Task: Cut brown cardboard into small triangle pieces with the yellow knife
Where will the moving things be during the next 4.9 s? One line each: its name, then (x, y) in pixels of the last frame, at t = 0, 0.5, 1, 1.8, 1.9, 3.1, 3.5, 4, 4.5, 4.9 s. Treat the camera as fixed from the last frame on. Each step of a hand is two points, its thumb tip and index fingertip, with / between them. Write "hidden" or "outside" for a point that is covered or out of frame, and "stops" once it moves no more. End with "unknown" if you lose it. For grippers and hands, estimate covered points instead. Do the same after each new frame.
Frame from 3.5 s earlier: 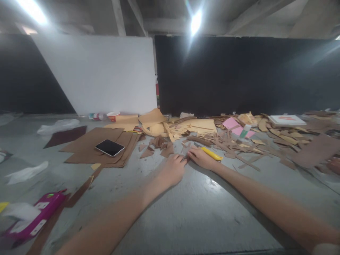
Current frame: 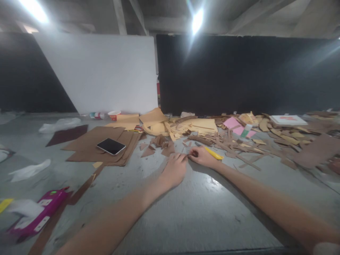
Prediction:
small brown cardboard piece: (188, 156) (187, 155) (188, 157) (184, 157) (184, 157) (180, 152) stops
left hand: (184, 166)/(188, 161) (184, 166)/(188, 161) (185, 166)/(188, 163) (177, 163)/(186, 158) (175, 163)/(185, 155) (181, 152)/(179, 156) (182, 153)/(180, 157) (183, 155)/(181, 159) (184, 155)/(181, 159) (181, 152)/(179, 156)
right hand: (189, 156)/(191, 158) (189, 156)/(190, 158) (190, 158)/(193, 162) (188, 159)/(189, 163) (186, 160)/(188, 162) (182, 150)/(184, 155) (182, 149)/(185, 157) stops

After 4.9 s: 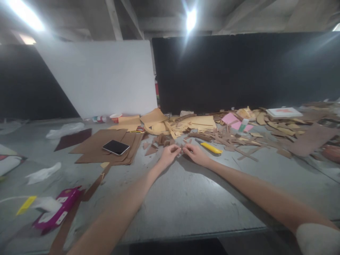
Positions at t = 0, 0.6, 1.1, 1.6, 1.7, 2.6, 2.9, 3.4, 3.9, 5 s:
left hand: (183, 148)/(180, 153) (182, 148)/(180, 151) (182, 148)/(180, 151) (180, 146)/(180, 147) (179, 145)/(179, 146) (177, 144)/(176, 146) (177, 144)/(177, 146) (178, 145)/(177, 145) (176, 144)/(176, 145) (182, 146)/(181, 149)
right hand: (182, 148)/(187, 154) (185, 146)/(186, 151) (185, 146)/(183, 148) (184, 150)/(179, 148) (185, 151)/(178, 148) (186, 152)/(178, 149) (185, 154)/(177, 149) (185, 155)/(176, 148) (187, 150)/(180, 147) (183, 148)/(182, 151)

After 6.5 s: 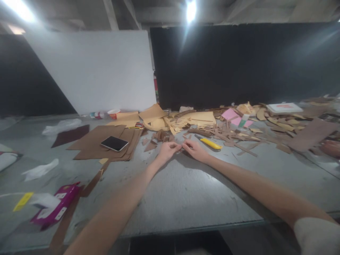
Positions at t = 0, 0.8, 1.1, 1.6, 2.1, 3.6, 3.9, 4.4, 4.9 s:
right hand: (182, 144)/(185, 150) (183, 142)/(185, 148) (182, 143)/(185, 148) (183, 141)/(185, 147) (183, 142)/(185, 147) (182, 143)/(187, 150) (181, 144)/(185, 150) (182, 143)/(185, 148) (199, 133)/(199, 133)

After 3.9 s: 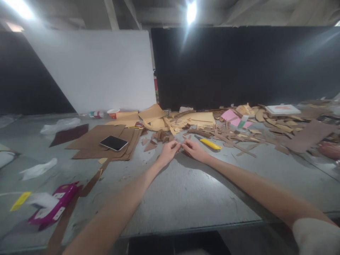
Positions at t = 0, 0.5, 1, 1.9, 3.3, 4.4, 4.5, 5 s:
curved brown cardboard strip: (200, 132) (200, 132) (197, 132) (191, 116) (179, 148) stops
left hand: (182, 143)/(179, 151) (183, 147)/(180, 154) (182, 145)/(182, 149) (179, 147)/(180, 145) (180, 150)/(180, 150) stops
right hand: (181, 144)/(185, 150) (182, 143)/(185, 149) (199, 133)/(198, 133) (197, 128)/(195, 129) (186, 141)/(185, 145) (184, 142)/(184, 146) (183, 143)/(183, 146) (182, 145)/(181, 147)

